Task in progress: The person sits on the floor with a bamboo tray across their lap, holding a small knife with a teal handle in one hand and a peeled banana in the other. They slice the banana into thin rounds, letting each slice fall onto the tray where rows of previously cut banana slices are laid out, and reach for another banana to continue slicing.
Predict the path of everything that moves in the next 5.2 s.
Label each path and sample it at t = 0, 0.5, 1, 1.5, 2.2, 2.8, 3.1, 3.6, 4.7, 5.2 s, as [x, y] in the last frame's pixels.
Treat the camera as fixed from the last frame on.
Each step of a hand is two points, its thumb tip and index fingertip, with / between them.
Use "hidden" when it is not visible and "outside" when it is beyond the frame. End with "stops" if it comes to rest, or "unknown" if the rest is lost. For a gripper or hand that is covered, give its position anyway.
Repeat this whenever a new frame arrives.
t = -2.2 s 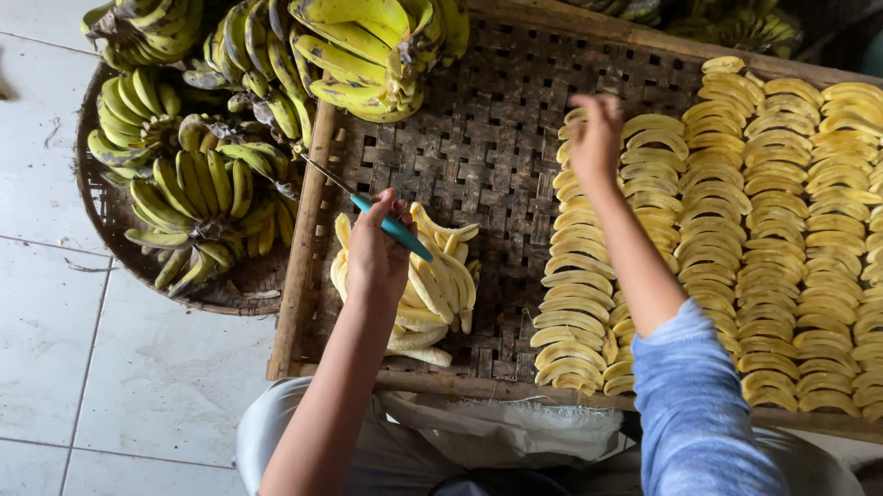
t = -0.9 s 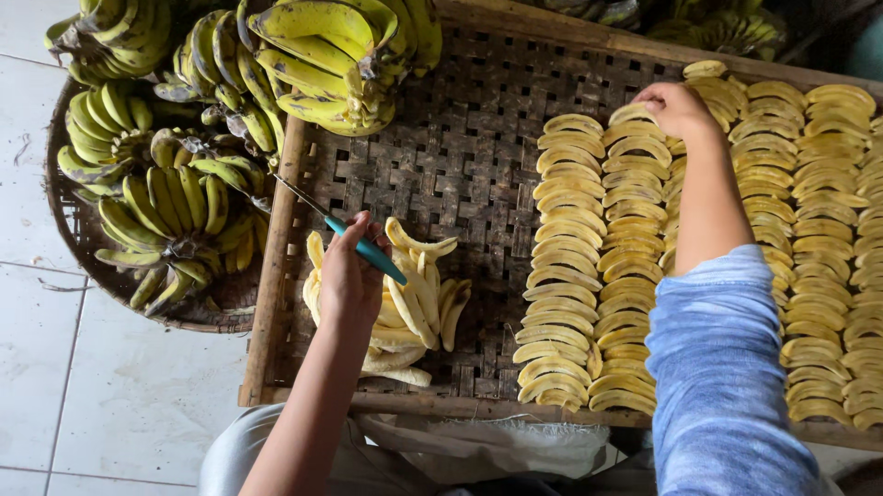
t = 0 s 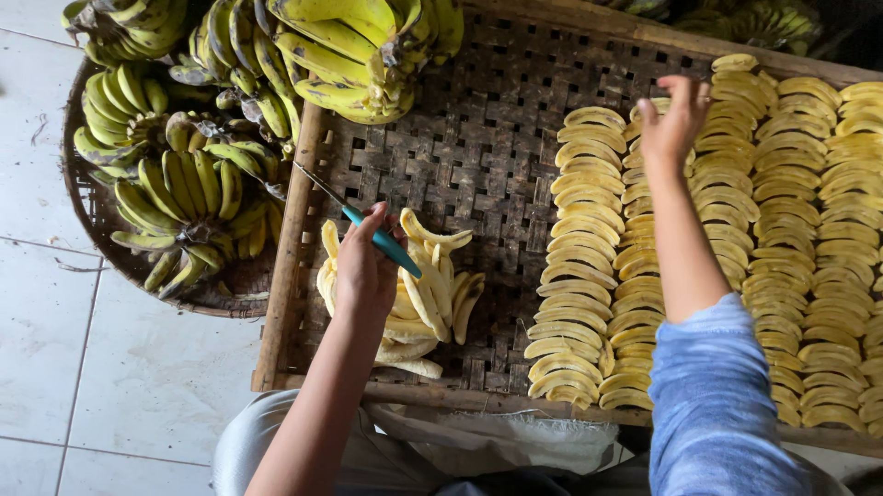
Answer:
teal-handled knife: [357, 218] [391, 245] [385, 243] [350, 214] [319, 206] [331, 204] [324, 196] [353, 208] [328, 215] [301, 218]
curved banana slice: [433, 236] [439, 250] [484, 210] [592, 87] [587, 96] stops
thin banana slice: hidden hidden hidden hidden hidden [504, 159] [652, 59] [653, 67] [659, 111] [659, 111]
left hand: [377, 211]/[379, 211] [409, 235]/[413, 233] [406, 233]/[406, 234] [371, 206]/[374, 207] [339, 194]/[343, 196] [352, 192]/[354, 191] [345, 186]/[347, 187] [375, 200]/[378, 198] [348, 201]/[353, 200] [320, 201]/[325, 198]
right hand: [635, 91]/[660, 72] [424, 266]/[425, 239] [489, 189]/[488, 184] [616, 80]/[626, 75] [410, 213]/[412, 211] [502, 167]/[506, 158] [658, 39]/[656, 19] [668, 40]/[669, 21] [433, 267]/[443, 246] [381, 317]/[373, 292]

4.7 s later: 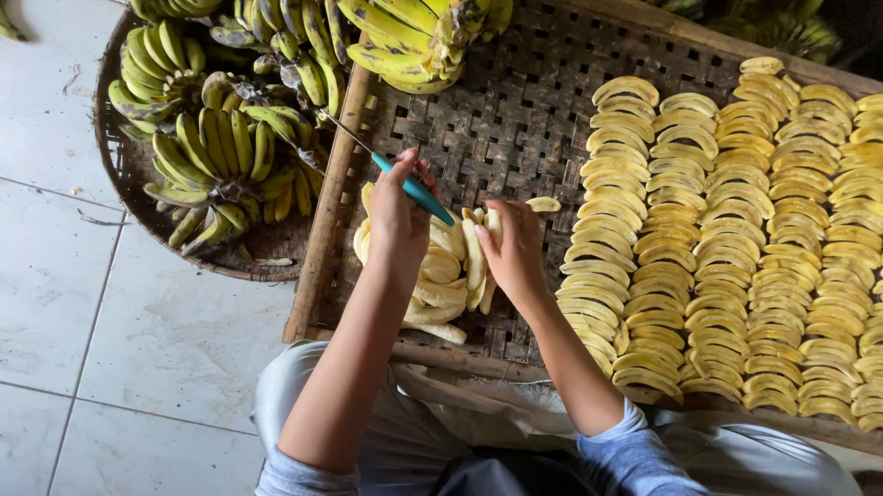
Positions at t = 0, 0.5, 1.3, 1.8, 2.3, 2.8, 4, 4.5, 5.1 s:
teal-handled knife: [386, 167] [367, 164] [354, 150] [432, 182] [432, 191] [403, 182] [427, 198] [396, 187] [374, 180]
long banana slice: hidden hidden [557, 156] [716, 79] [697, 90] stops
crescent banana slice: hidden hidden hidden [499, 184] [499, 184] [461, 187] [701, 80] stops
left hand: [408, 154]/[410, 155] [388, 148]/[391, 147] [381, 133]/[383, 134] [451, 183]/[455, 178] [452, 190]/[454, 187] [425, 176]/[426, 174] [447, 198]/[449, 195] [418, 181]/[418, 177] [393, 169]/[392, 165]
right hand: [479, 227]/[493, 206] [425, 272]/[420, 247] [559, 134]/[552, 128] [712, 64]/[695, 65] [708, 71]/[695, 57] [445, 198]/[455, 177] [767, 74]/[768, 53] [488, 250]/[492, 238] [438, 265]/[440, 242]

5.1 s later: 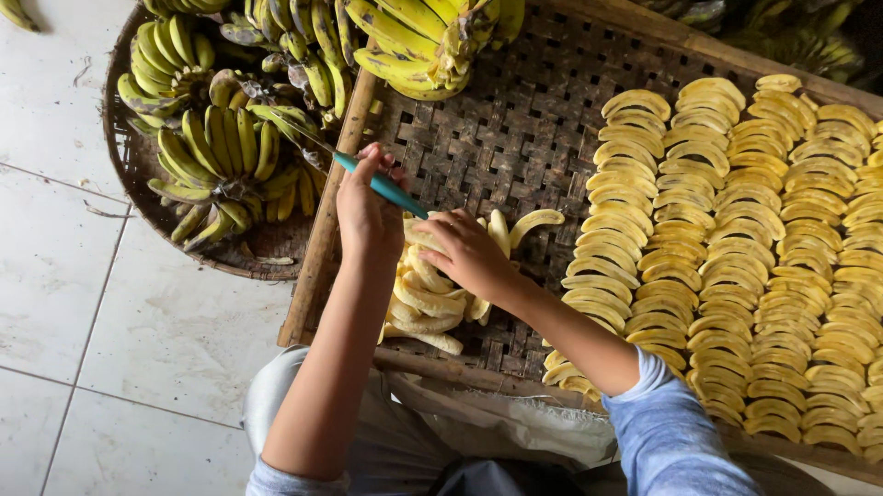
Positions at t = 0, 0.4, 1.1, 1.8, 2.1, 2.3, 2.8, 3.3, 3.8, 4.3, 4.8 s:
teal-handled knife: [352, 164] [348, 162] [360, 163] [360, 164] [323, 147] [321, 144] [314, 136] [316, 132] [347, 144] [402, 151] [393, 151]
narrow straight banana slice: hidden hidden [647, 79] [695, 66] [515, 150] [503, 151] stops
broad banana slice: hidden hidden hidden hidden hidden hidden [419, 193] [465, 192] [699, 41] [732, 50] [732, 38]
left hand: [372, 153]/[372, 148] [370, 150]/[373, 146] [384, 155]/[385, 153] [384, 159]/[383, 156] [350, 135]/[348, 133] [346, 131]/[345, 130] [335, 119]/[335, 120] [341, 119]/[342, 116] [373, 139]/[374, 136] [426, 158]/[433, 158] [418, 151]/[423, 154]
right hand: [419, 259]/[422, 234] [385, 316]/[378, 308] [677, 55]/[670, 49] [711, 50]/[699, 47] [543, 129]/[537, 120] [438, 215]/[432, 190] [417, 213]/[414, 182] [463, 179]/[469, 162] [711, 30]/[719, 16] [759, 46]/[768, 30] [635, 58]/[634, 46]

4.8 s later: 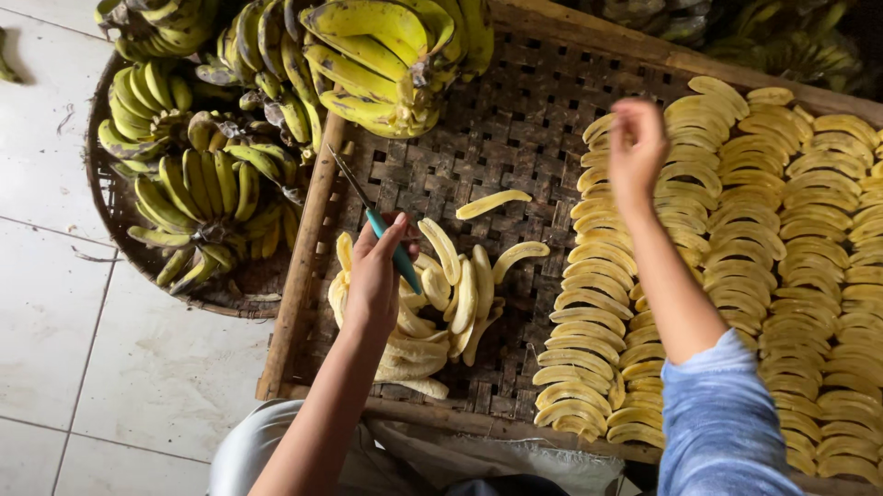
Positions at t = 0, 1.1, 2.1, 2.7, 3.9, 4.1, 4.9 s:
teal-handled knife: [374, 219] [373, 212] [376, 213] [377, 216] [360, 206] [365, 208] [372, 213]
pale banana slice: [441, 248] [622, 94] [614, 82] stops
thin banana slice: hidden hidden [454, 274] [598, 90] [621, 61] stops
long banana slice: hidden [476, 270] [476, 270] [476, 270] [473, 271] [477, 268] [650, 53]
left hand: [399, 219]/[404, 219] [397, 207]/[403, 206] [399, 209]/[404, 208] [398, 210]/[404, 211] [384, 201]/[392, 202] [388, 203]/[393, 203] [395, 212]/[401, 212]
right hand: [618, 108]/[616, 97] [603, 82]/[605, 65] [450, 296]/[456, 255] [606, 82]/[612, 72] [465, 252]/[487, 240] [478, 262]/[490, 239] [676, 37]/[676, 30]

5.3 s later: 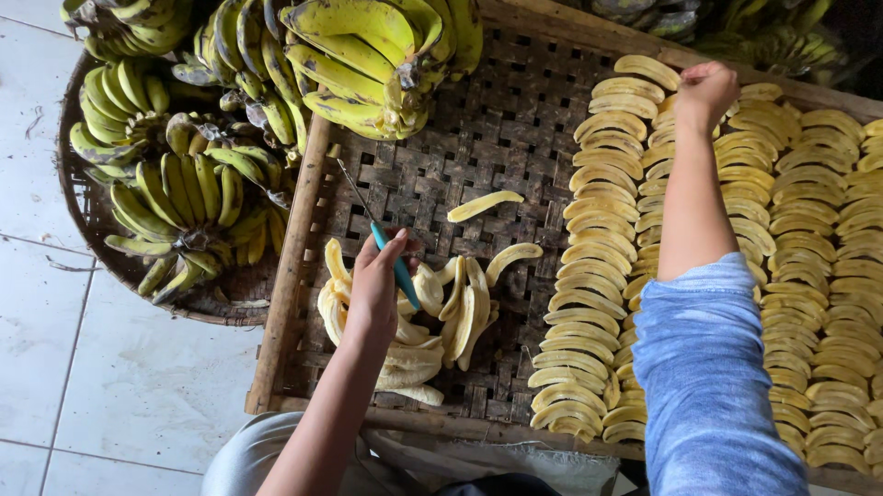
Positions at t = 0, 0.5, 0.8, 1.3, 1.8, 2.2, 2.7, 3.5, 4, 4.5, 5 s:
teal-handled knife: [378, 234] [375, 233] [373, 231] [370, 239] [351, 227] [361, 223] [350, 207] [353, 207] [334, 209] [335, 223] [339, 213]
arched banana slice: [512, 254] [512, 254] [512, 254] [512, 254] [512, 254] [512, 254] [512, 254] [512, 254] [475, 272] [472, 256] [479, 247]
small banana piece: hidden hidden hidden hidden [697, 389] [683, 396] [610, 31] [586, 42] stops
left hand: [401, 232]/[405, 231] [397, 232]/[404, 231] [395, 230]/[401, 231] [393, 241]/[400, 239] [376, 227]/[382, 226] [385, 223]/[390, 224] [373, 204]/[381, 204] [380, 207]/[385, 209] [365, 203]/[374, 203] [367, 211]/[378, 215] [372, 205]/[383, 208]
right hand: [687, 56]/[684, 51] [608, 53]/[609, 51] [616, 49]/[620, 46] [764, 273]/[766, 269] [684, 397]/[698, 386] [670, 398]/[683, 384] outside [544, 144]/[548, 139] [486, 259]/[489, 246] [469, 249]/[483, 244] [422, 311]/[442, 304]

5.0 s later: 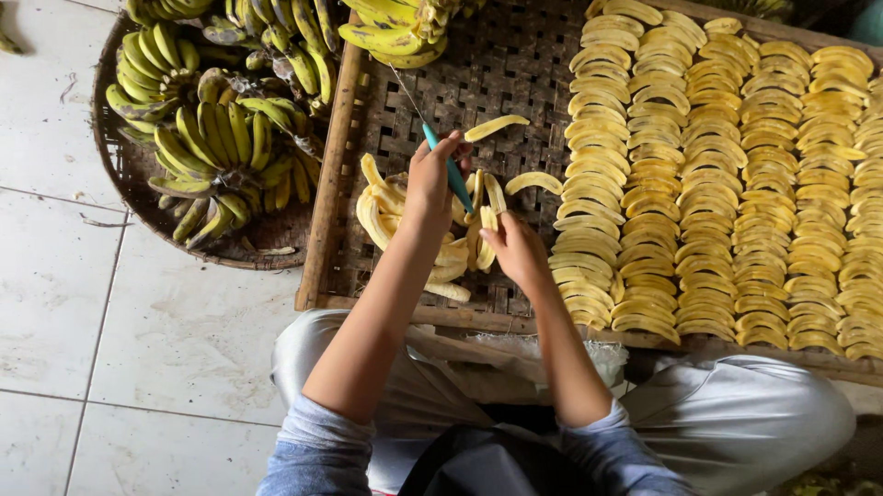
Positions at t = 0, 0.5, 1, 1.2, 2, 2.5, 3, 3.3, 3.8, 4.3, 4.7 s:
teal-handled knife: [430, 136] [438, 141] [433, 142] [430, 136] [397, 121] [395, 122] [391, 116] [392, 113] [411, 126] [403, 121] [404, 123]
short banana slice: [487, 234] [505, 303] [502, 307] [488, 305] stops
pale banana slice: hidden hidden hidden hidden [476, 264] [495, 291] stops
curved banana slice: hidden [487, 205] [487, 205] [487, 205] [487, 205] [487, 205] [477, 194] [480, 192] [490, 272] stops
left hand: [457, 127]/[463, 132] [464, 138]/[468, 139] [459, 137]/[463, 137] [456, 131]/[460, 132] [423, 116]/[430, 118] [422, 117]/[431, 117] [418, 110]/[425, 110] [418, 109]/[426, 108] [436, 120]/[442, 122] stops
right hand: [481, 233]/[494, 229] [504, 303]/[506, 295] [501, 293]/[503, 290] [469, 277]/[476, 269] [492, 262]/[487, 256] [501, 285]/[497, 278] [470, 198]/[487, 188] [466, 194]/[487, 173] [499, 271]/[499, 264] [470, 244]/[493, 213] [480, 244]/[497, 199]

